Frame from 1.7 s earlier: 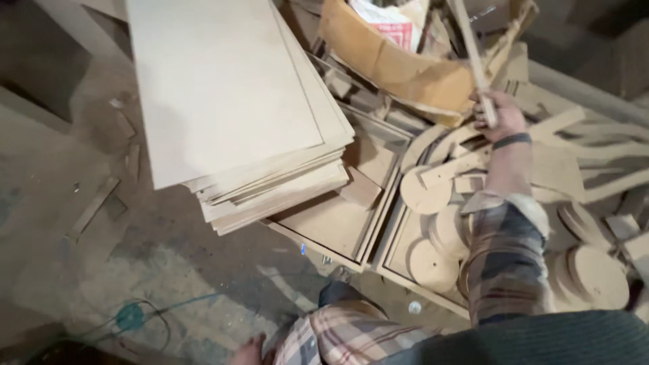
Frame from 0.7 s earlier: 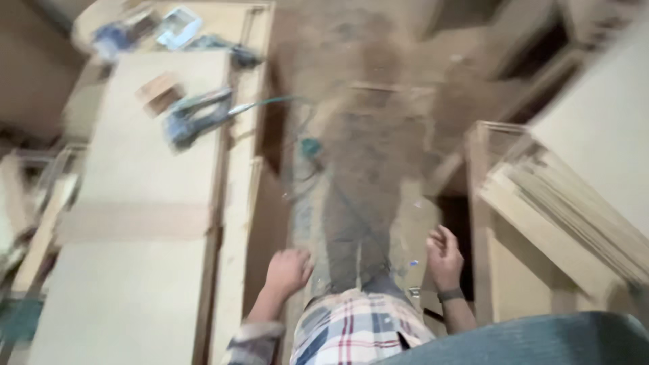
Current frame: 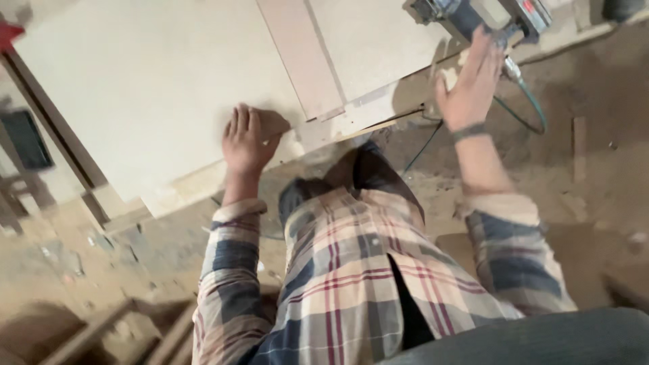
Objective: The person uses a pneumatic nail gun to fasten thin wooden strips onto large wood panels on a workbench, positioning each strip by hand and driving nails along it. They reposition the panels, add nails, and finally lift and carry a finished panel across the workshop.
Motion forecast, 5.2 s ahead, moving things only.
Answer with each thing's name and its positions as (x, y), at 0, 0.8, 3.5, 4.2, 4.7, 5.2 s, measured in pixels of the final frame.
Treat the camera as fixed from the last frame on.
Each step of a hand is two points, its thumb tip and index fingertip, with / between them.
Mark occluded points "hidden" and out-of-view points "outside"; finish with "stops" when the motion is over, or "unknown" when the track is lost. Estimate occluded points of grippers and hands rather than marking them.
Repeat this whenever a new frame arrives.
blue pneumatic nail gun: (485, 18) (464, 50) (394, 38) outside outside outside
flat pinkish-brown wooden strip: (301, 53) (282, 29) hidden outside outside outside
left hand: (275, 132)/(252, 108) (328, 60)/(284, 20) unknown
right hand: (438, 77)/(477, 38) (454, 63)/(471, 74) (419, 68)/(445, 39) outside outside outside

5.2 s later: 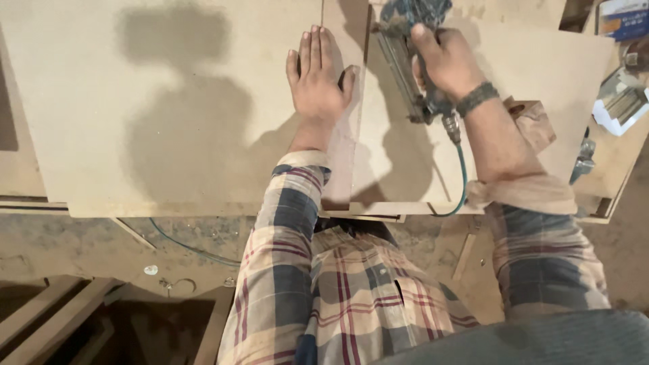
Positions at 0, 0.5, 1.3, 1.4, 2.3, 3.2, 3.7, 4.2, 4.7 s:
blue pneumatic nail gun: (419, 53) (517, 217) (563, 209) (561, 209) (538, 198) (536, 198) (512, 208) (518, 195) (525, 159)
flat pinkish-brown wooden strip: (342, 101) (333, 104) (446, 152) (448, 154) (449, 141) (450, 148) (457, 148) (458, 141) (462, 123)
left hand: (352, 69)/(321, 30) (344, 180)/(324, 135) (449, 174)/(448, 140) (451, 174)/(451, 141) (449, 172)/(445, 140) (455, 154)/(453, 127) (463, 155)/(459, 125) (461, 153)/(459, 123) (467, 120)/(469, 91)
right hand: (414, 33)/(414, 61) (511, 216)/(505, 222) (542, 197)/(538, 211) (539, 198)/(537, 208) (516, 194)/(522, 197) (520, 192)/(524, 207) (494, 212)/(505, 206) (498, 199)/(507, 192) (505, 163)/(516, 162)

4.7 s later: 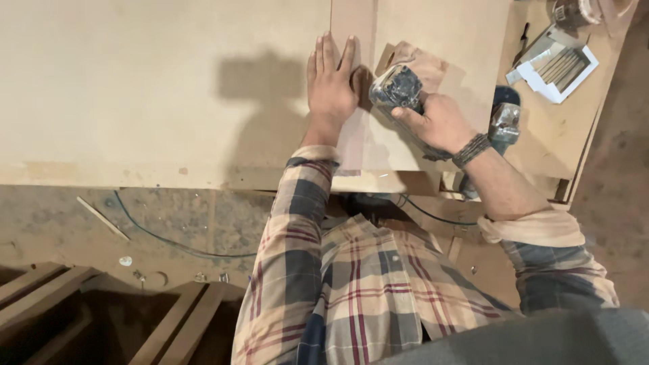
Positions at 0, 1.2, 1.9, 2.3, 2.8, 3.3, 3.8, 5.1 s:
blue pneumatic nail gun: (404, 99) (451, 94) (550, 134) (544, 140) (544, 140) (544, 140) (544, 140) hidden
flat pinkish-brown wooden strip: (351, 73) (343, 66) (265, 96) (144, 216) outside outside stops
small wooden block: (414, 69) (414, 69) (414, 69) (414, 69) (353, 92) (289, 103) outside hidden
large pale wood panel: (233, 91) (233, 91) (233, 91) (233, 91) (233, 91) (233, 91) (245, 72) (185, 83)
left hand: (359, 71)/(351, 36) (358, 77)/(344, 39) (263, 112)/(259, 94) (145, 227)/(157, 204) outside (21, 135)/outside (125, 147)/(158, 130) outside
right hand: (394, 111)/(419, 115) (446, 73)/(442, 103) (517, 143)/(550, 131) (418, 72)/(462, 27) (351, 77)/(376, 50) (316, 111)/(328, 90) (309, 48)/(311, 53) (382, 125)/(382, 83)

